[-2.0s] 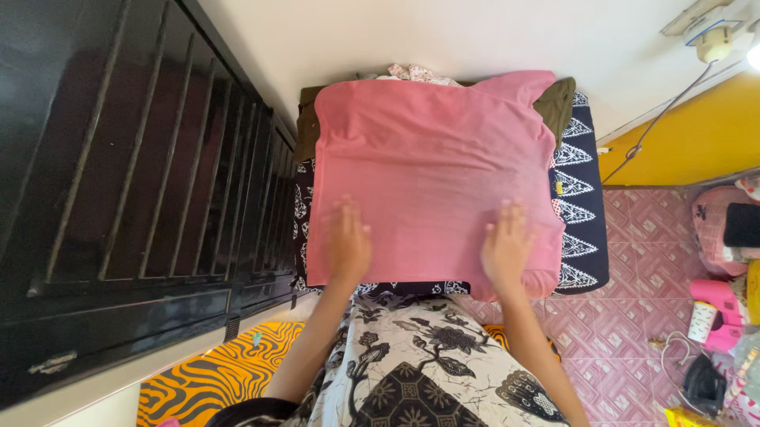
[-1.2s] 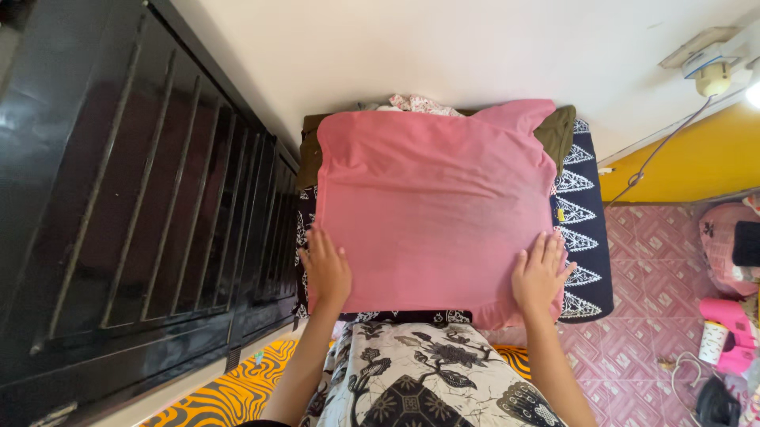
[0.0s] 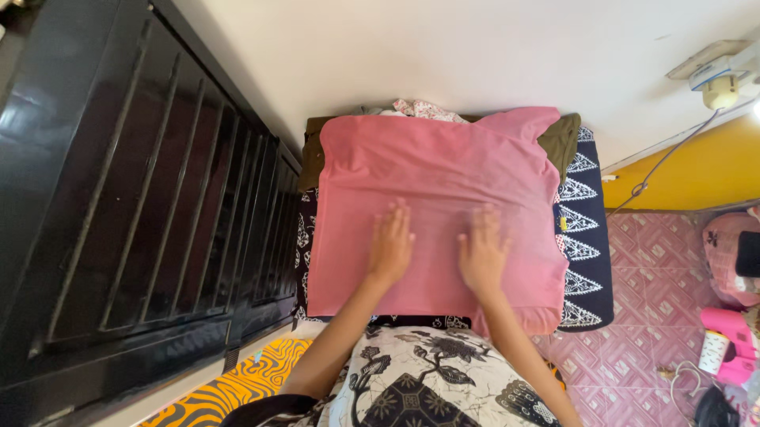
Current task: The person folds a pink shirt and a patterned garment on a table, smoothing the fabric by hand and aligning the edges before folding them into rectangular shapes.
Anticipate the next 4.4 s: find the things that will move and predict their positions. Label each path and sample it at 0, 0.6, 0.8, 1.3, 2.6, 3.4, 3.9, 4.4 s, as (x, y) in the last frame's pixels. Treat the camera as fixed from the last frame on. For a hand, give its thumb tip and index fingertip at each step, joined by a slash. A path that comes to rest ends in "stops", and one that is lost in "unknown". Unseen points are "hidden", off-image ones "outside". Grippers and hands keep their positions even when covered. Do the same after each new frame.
left hand: (411, 235)/(402, 207) (338, 251)/(325, 225) (360, 251)/(349, 225) (384, 272)/(377, 243) (351, 231)/(340, 204) (342, 219)/(334, 192) (418, 250)/(412, 222) (352, 260)/(338, 232)
right hand: (464, 238)/(479, 212) (523, 256)/(542, 235) (505, 254)/(525, 232) (458, 268)/(466, 241) (524, 237)/(553, 222) (508, 231)/(524, 205) (429, 251)/(435, 223) (519, 262)/(537, 239)

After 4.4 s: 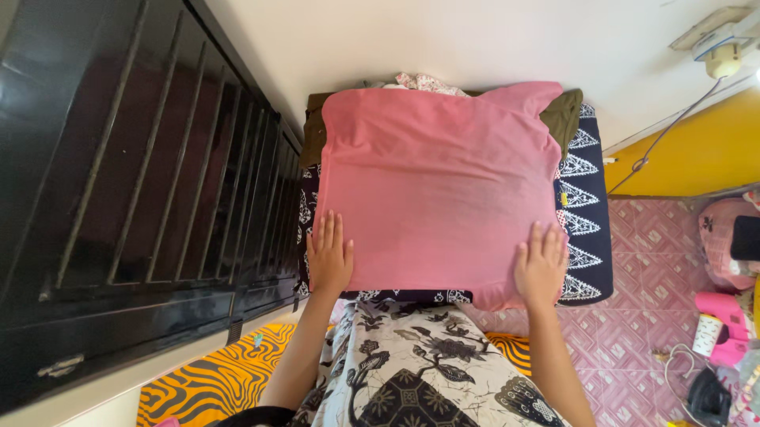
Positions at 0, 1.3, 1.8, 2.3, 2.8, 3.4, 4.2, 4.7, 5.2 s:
pink shirt with bear pocket: (439, 192) (435, 189) (433, 182) (438, 176) stops
left hand: (351, 242)/(337, 214) (467, 261)/(465, 266) (457, 249)/(456, 252) (469, 261)/(455, 234) (491, 263)/(482, 236) (490, 259)/(480, 230) (479, 263)/(468, 231) (387, 281)/(372, 261) (360, 261)/(353, 258)
right hand: (519, 244)/(538, 221) (543, 240)/(544, 226) (523, 237)/(521, 235) (524, 231)/(533, 217) (503, 255)/(500, 230) (503, 248)/(501, 218) (494, 253)/(490, 224) (512, 276)/(518, 251) (514, 257)/(518, 255)

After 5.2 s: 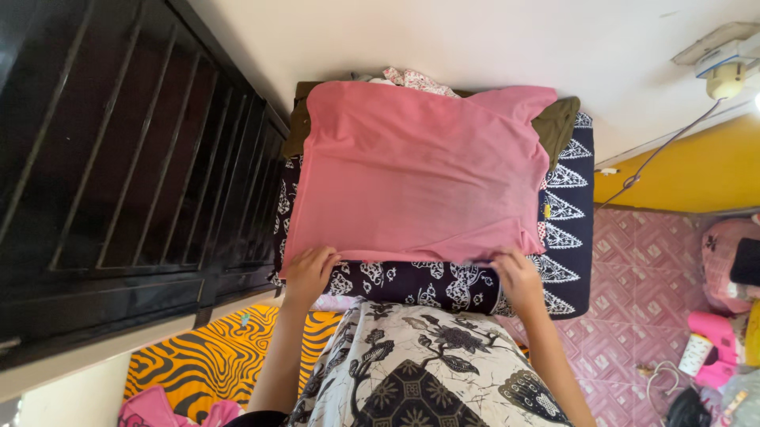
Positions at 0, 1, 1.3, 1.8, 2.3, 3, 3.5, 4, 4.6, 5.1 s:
pink shirt with bear pocket: (419, 177) (430, 165) (436, 150) (435, 150) (435, 150) (430, 158) (425, 174) (424, 186) stops
left hand: (339, 258)/(333, 254) (303, 186)/(303, 185) (304, 132)/(297, 126) (313, 165)/(302, 167) (317, 184)/(303, 190) (303, 198)/(291, 199) (301, 223)/(288, 216) (302, 235)/(289, 230) (412, 235)/(413, 216) (341, 220)/(329, 190)
right hand: (494, 263)/(499, 262) (546, 194)/(543, 183) (568, 142)/(599, 113) (553, 208)/(559, 213) (558, 211)/(555, 212) (559, 237)/(560, 235) (555, 253)/(557, 251) (548, 256)/(554, 260) (433, 236)/(435, 209) (510, 236)/(529, 213)

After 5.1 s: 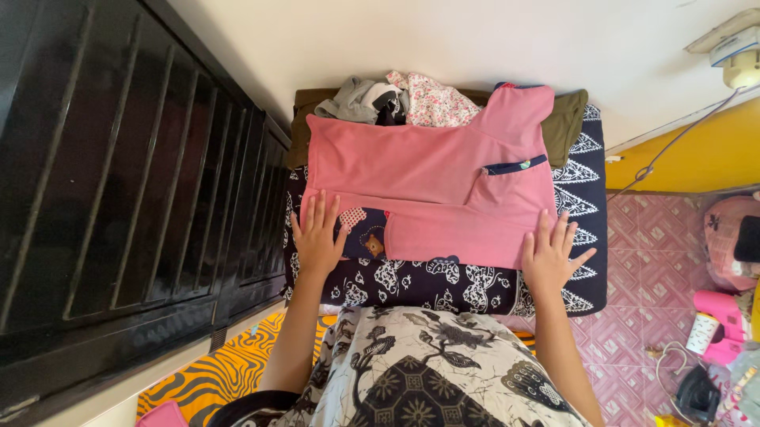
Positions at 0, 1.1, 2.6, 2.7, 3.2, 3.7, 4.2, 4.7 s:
left hand: (349, 225)/(336, 195) (390, 226)/(373, 197) (350, 218)/(339, 191) (342, 217)/(333, 191) (449, 228)/(453, 225) (457, 209)/(459, 218) (471, 230)/(455, 211) (476, 242)/(469, 210)
right hand: (522, 234)/(540, 209) (512, 228)/(536, 206) (487, 228)/(500, 200) (507, 226)/(521, 199) (519, 183)/(517, 161) (510, 247)/(515, 240) (537, 229)/(544, 232) (546, 223)/(551, 226)

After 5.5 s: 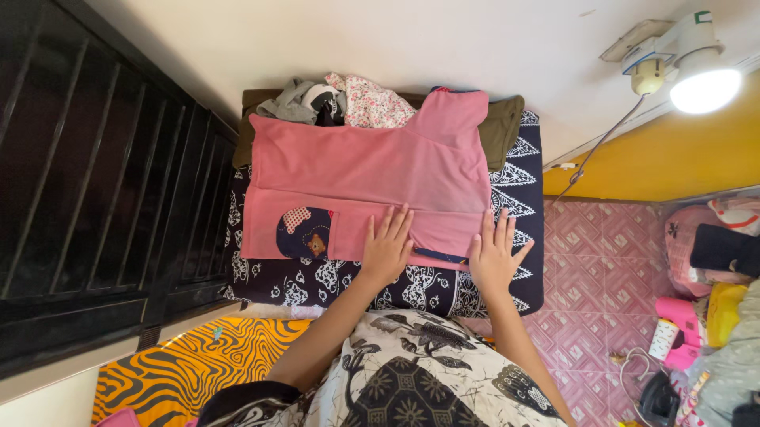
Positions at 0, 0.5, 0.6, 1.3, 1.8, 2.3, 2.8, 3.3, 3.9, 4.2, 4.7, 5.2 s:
left hand: (413, 242)/(409, 211) (424, 244)/(424, 213) (409, 241)/(408, 209) (327, 234)/(323, 208) (295, 221)/(277, 191) (334, 228)/(333, 199) (410, 244)/(419, 221) (420, 248)/(426, 216) (415, 248)/(422, 215) (398, 240)/(396, 207) (314, 219)/(315, 197) (298, 223)/(291, 195)
right hand: (473, 236)/(486, 211) (437, 239)/(441, 211) (438, 238)/(443, 210) (377, 234)/(380, 203) (365, 236)/(367, 207) (346, 250)/(347, 219) (430, 240)/(434, 214) (479, 236)/(495, 211) (428, 242)/(432, 214) (429, 241)/(431, 213) (403, 231)/(416, 203) (336, 237)/(337, 205)

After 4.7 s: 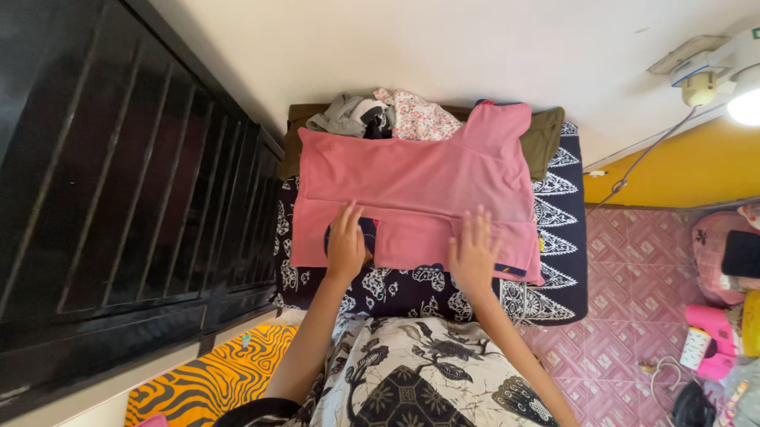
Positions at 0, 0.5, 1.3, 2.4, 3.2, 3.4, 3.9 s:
left hand: (364, 228)/(364, 207) (346, 232)/(340, 204) (367, 233)/(361, 204) (448, 267)/(464, 249) (423, 237)/(431, 220) (406, 246)/(395, 214) (346, 233)/(331, 208)
right hand: (451, 241)/(465, 213) (385, 246)/(386, 214) (411, 261)/(420, 229) (517, 246)/(532, 222) (446, 248)/(452, 219) (418, 253)/(418, 224) (422, 254)/(420, 223)

